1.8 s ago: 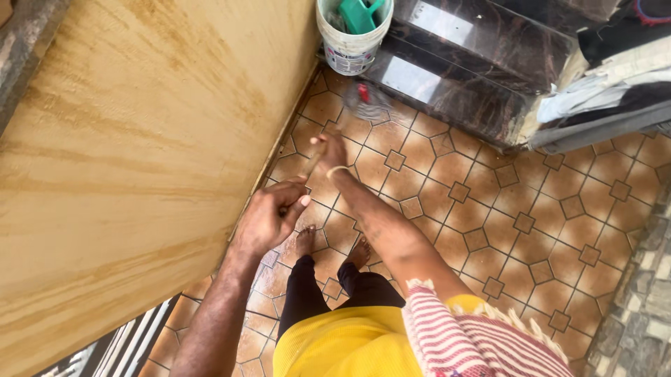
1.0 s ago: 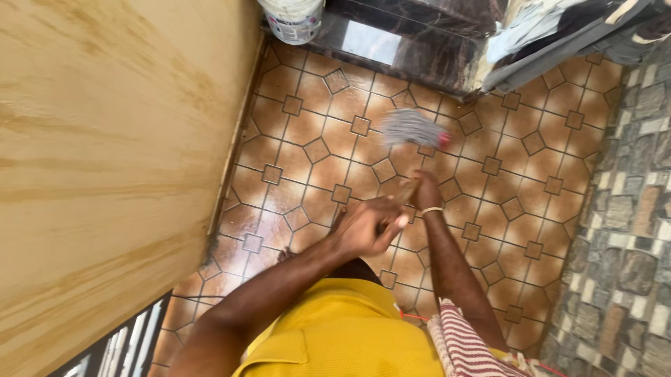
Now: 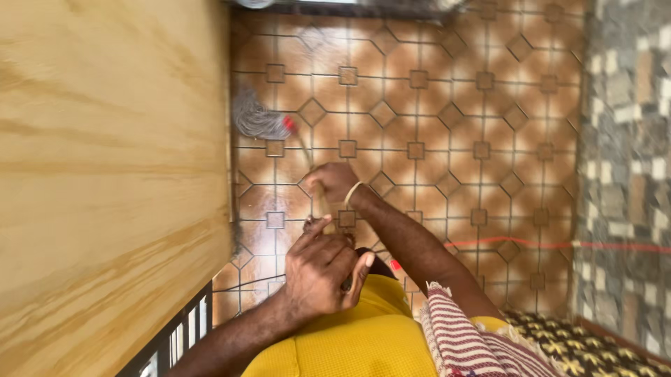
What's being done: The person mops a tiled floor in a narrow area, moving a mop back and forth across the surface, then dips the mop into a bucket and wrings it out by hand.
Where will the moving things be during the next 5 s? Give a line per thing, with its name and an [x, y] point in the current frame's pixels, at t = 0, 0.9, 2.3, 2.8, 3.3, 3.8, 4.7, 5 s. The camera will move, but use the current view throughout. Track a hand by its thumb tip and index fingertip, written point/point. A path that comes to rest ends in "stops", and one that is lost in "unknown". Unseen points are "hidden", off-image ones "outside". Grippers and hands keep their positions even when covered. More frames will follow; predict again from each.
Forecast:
string mop with wooden handle: [309, 162] [328, 197] [282, 335] [347, 357] [373, 337] outside outside outside
left hand: [366, 252]/[355, 255] [370, 282]/[359, 289] outside outside outside outside outside outside
right hand: [309, 194]/[317, 190] [304, 208]/[308, 209] [268, 316]/[269, 311] [341, 328]/[341, 325] [351, 297]/[353, 295] outside outside outside

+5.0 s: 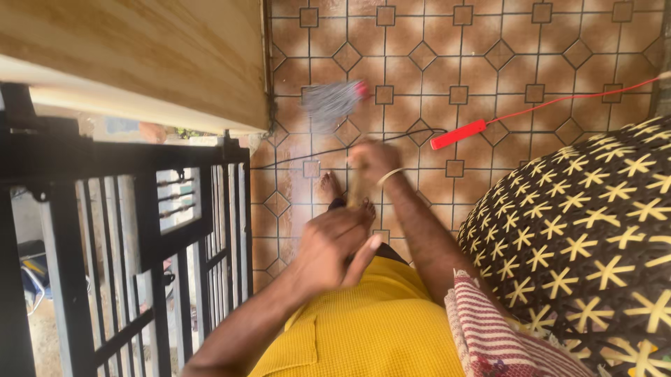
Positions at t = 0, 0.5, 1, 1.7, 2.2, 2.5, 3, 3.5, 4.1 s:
string mop with wooden handle: [360, 145] [318, 182] [242, 281] [231, 248] [362, 229] [366, 292] [381, 254] [376, 179] [246, 231]
left hand: [374, 239]/[364, 237] [282, 267]/[279, 280] outside [258, 352]/[247, 369] [364, 341]/[348, 344] outside [349, 333]/[324, 338] [329, 265]/[318, 273] [266, 333]/[267, 343]
right hand: [348, 162]/[353, 158] [316, 190]/[320, 188] [261, 277]/[267, 271] [244, 244]/[256, 244] [357, 219]/[362, 221] [341, 292]/[345, 295] [379, 228]/[381, 229] [368, 178]/[375, 180] [252, 245]/[262, 246]

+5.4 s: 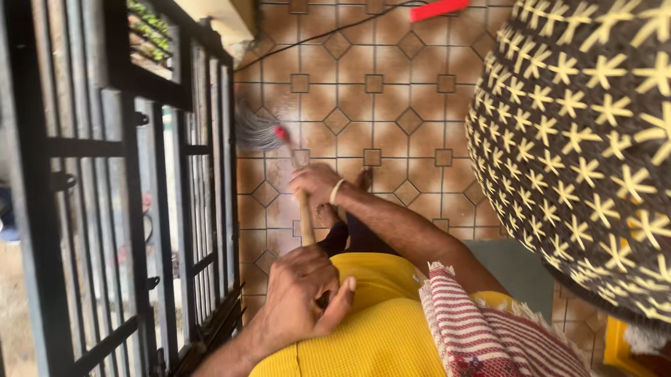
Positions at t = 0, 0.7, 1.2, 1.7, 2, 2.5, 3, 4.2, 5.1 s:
string mop with wooden handle: [296, 168] [351, 147] [418, 176] [506, 275] [466, 241] [350, 267] [489, 257] [628, 340] [654, 237]
left hand: [346, 278]/[325, 296] [332, 244]/[310, 267] [451, 295]/[459, 279] [486, 322]/[500, 322] [456, 339]/[466, 339] outside/[411, 372] [504, 375]/[494, 370] outside outside
right hand: [297, 199]/[300, 193] [323, 169]/[322, 168] [370, 199]/[370, 196] [455, 263]/[462, 263] [417, 225]/[420, 229] [314, 279]/[324, 270] [432, 244]/[435, 240] [554, 315]/[557, 314] [598, 245]/[595, 229]

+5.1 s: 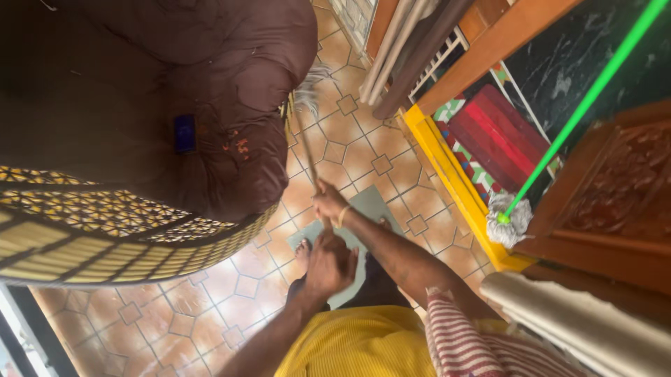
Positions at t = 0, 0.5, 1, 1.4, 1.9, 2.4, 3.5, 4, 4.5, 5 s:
string mop with wooden handle: [313, 173] [346, 128] [383, 114] [436, 222] [440, 329] [401, 250] outside outside outside outside
left hand: [357, 250]/[349, 260] [417, 185]/[412, 170] [407, 185]/[407, 180] [417, 328]/[425, 320] outside [407, 364]/[420, 348] outside outside outside outside
right hand: [316, 197]/[313, 183] [351, 154]/[345, 141] [371, 136]/[369, 137] [408, 228]/[405, 241] [404, 297]/[409, 299] [351, 256]/[361, 251] [466, 346]/[473, 346] outside/[378, 376] outside [336, 372]/[337, 365]

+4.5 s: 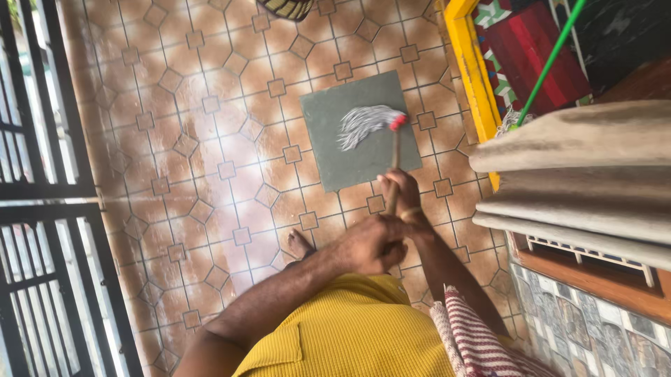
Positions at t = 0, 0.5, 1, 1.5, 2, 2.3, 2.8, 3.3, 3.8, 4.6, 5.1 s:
string mop with wooden handle: [395, 168] [310, 145] [339, 165] [367, 205] [339, 232] [401, 259] [347, 256] [386, 224] [334, 269] [310, 164] [145, 231]
left hand: [397, 245]/[428, 229] [275, 212]/[291, 211] [329, 242]/[339, 230] [324, 255]/[342, 250] [358, 310]/[372, 284] [394, 353]/[409, 345] outside/[217, 361] [349, 279]/[356, 273] [316, 366]/[319, 355] [279, 232]/[281, 238] [139, 309]/[143, 310]
right hand: [377, 179]/[388, 188] [310, 147]/[313, 149] [332, 184]/[340, 182] [344, 193]/[358, 201] [324, 242]/[332, 234] [371, 259]/[389, 253] [291, 259]/[302, 261] [348, 220]/[355, 222] [307, 277]/[312, 271] [304, 168]/[316, 168] [179, 251]/[183, 247]

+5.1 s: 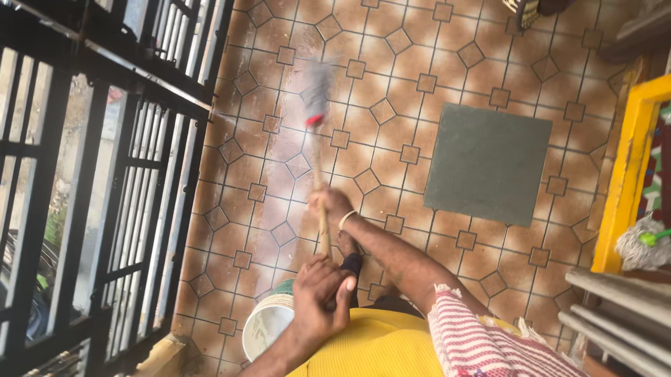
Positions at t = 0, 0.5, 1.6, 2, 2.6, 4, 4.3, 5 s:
string mop with wooden handle: [319, 183] [356, 203] [296, 347] [272, 340] outside outside outside outside
left hand: [350, 279]/[348, 281] [409, 311]/[399, 298] outside outside outside outside outside outside
right hand: [308, 207]/[312, 205] [353, 215]/[359, 205] [312, 318]/[309, 300] [284, 319]/[297, 324] outside [342, 367]/[342, 359] [323, 362]/[324, 357] [280, 364]/[281, 359]

